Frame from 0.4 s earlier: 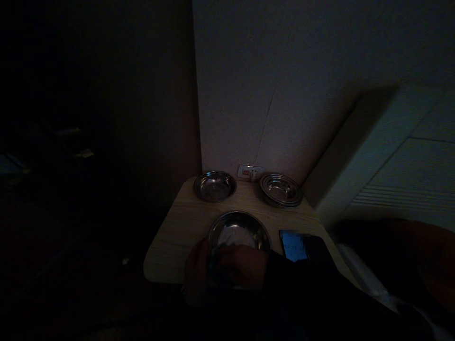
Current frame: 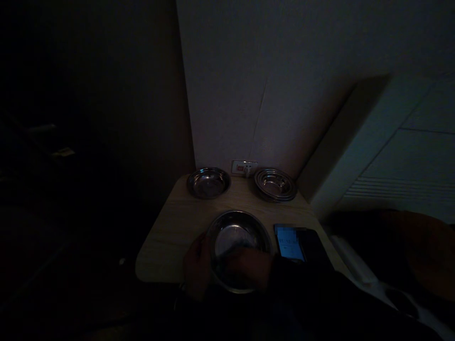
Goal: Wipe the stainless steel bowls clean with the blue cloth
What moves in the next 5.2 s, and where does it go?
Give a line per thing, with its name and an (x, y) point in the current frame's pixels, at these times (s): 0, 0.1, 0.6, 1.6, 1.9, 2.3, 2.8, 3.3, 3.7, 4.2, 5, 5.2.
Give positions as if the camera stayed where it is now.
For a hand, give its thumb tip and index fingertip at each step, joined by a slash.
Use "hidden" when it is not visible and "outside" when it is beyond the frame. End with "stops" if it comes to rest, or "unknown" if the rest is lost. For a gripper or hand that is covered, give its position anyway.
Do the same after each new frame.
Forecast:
stainless steel bowl: (238, 250) (237, 252) (232, 244) (228, 238) (237, 244) (235, 239) (235, 242) (233, 243) (226, 234) (226, 242) (212, 250) (208, 251)
blue cloth: (229, 261) (231, 241) (216, 253) (229, 252) (227, 210) (236, 251) (230, 224) (227, 221) (213, 256) (259, 215) (236, 217) (236, 220)
left hand: (208, 238)/(210, 234) (207, 238)/(209, 234) (201, 239)/(202, 234) (200, 236)/(198, 227) (207, 232)/(207, 225) (207, 232)/(207, 225) (205, 239)/(205, 232) (202, 238)/(206, 232) (201, 237)/(204, 233) (200, 237)/(199, 233) (180, 245)/(181, 242) (179, 246)/(178, 242)
right hand: (235, 275)/(232, 280) (220, 261)/(215, 259) (218, 254)/(210, 254) (233, 259)/(227, 257) (222, 226)/(216, 226) (239, 255)/(234, 251) (230, 225)/(224, 220) (231, 217)/(225, 211) (223, 259)/(208, 257) (262, 229)/(258, 234) (241, 225)/(238, 215) (239, 226)/(237, 215)

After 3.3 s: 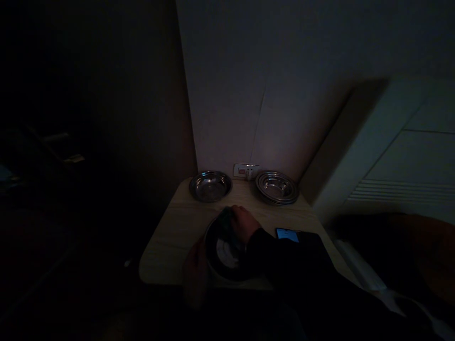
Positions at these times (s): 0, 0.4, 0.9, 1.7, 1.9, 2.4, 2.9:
stainless steel bowl: (233, 246) (226, 237) (226, 245) (212, 254) (208, 254) (191, 249) (213, 246)
blue cloth: (227, 224) (213, 259) (259, 218) (237, 220) (237, 223) (233, 235) hidden
left hand: (203, 241)/(207, 235) (201, 240)/(204, 236) (200, 240)/(199, 236) (181, 248)/(182, 245) (180, 249)/(180, 245) (157, 247)/(159, 242) (175, 240)/(179, 234)
right hand: (232, 220)/(225, 214) (223, 262)/(208, 260) (262, 232)/(258, 237) (242, 228)/(239, 218) (240, 229)/(238, 218) (237, 226)/(234, 219) (245, 209)/(238, 210)

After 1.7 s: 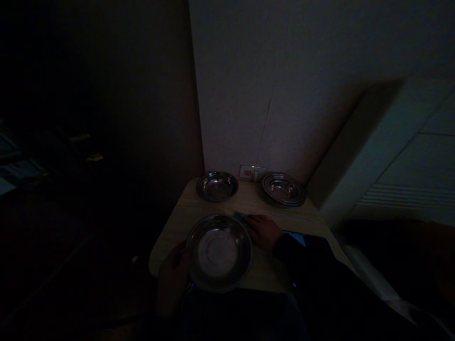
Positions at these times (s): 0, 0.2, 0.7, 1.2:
stainless steel bowl: (218, 252) (215, 253) (199, 247) (220, 245)
blue cloth: (242, 221) (243, 223) (239, 235) hidden
left hand: (189, 245)/(190, 242) (188, 245)/(187, 242) (168, 242)/(169, 239) (184, 236)/(187, 231)
right hand: (248, 228)/(245, 219) (246, 230)/(244, 219) (243, 226)/(240, 220) (251, 209)/(244, 210)

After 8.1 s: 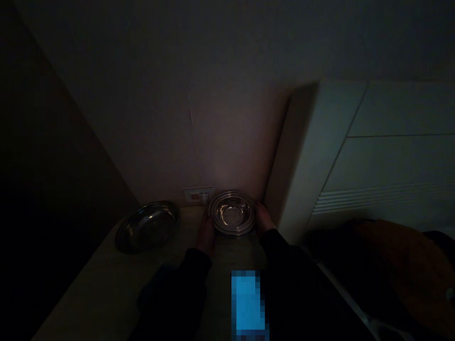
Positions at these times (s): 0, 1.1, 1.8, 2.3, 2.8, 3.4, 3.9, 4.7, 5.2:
blue cloth: hidden hidden hidden (182, 307) (170, 305) outside (167, 323) (192, 321) (196, 319)

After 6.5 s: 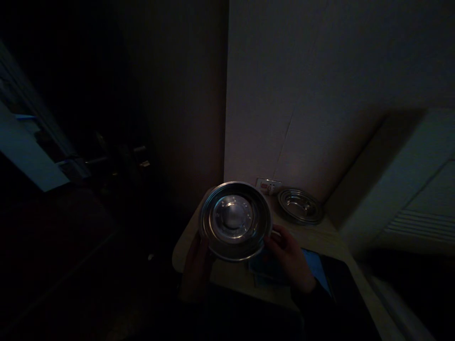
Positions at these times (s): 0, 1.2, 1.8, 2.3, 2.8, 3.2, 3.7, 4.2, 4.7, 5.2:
stainless steel bowl: (235, 221) hidden hidden (238, 251) (239, 250) (244, 251) (247, 252) (247, 252) (246, 249) (246, 245)
blue cloth: (267, 267) (269, 261) (274, 245) (264, 242) (248, 245) (250, 248) (248, 251) (247, 253) (247, 256) (244, 251)
right hand: (264, 237)/(263, 228) (265, 243)/(264, 242) (275, 241)/(269, 235) (266, 232)/(265, 230) (250, 250)/(239, 239) (250, 255)/(240, 244) (247, 249)/(237, 244) (236, 252)/(234, 243) (236, 256)/(229, 251) (234, 251)/(229, 248)

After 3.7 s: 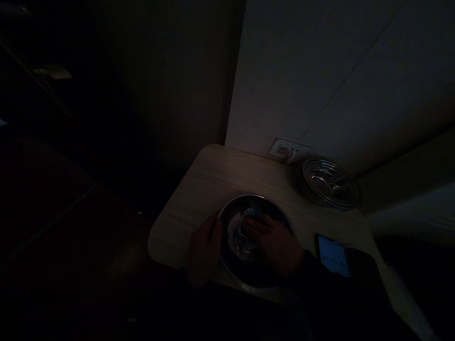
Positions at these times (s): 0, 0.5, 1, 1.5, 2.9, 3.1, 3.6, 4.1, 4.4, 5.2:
stainless steel bowl: (256, 242) (257, 242) (256, 240) (255, 234) stops
blue cloth: (252, 230) (249, 234) (247, 235) (244, 229) (245, 232) (247, 239) (245, 233) (247, 239) (242, 229) (243, 236)
right hand: (255, 236)/(240, 226) (241, 240)/(236, 225) (240, 244)/(230, 234) (237, 237)/(229, 231) (240, 237)/(232, 225) (240, 247)/(233, 240) (240, 240)/(231, 232) (239, 245)/(233, 240) (236, 236)/(231, 232) (236, 241)/(235, 240)

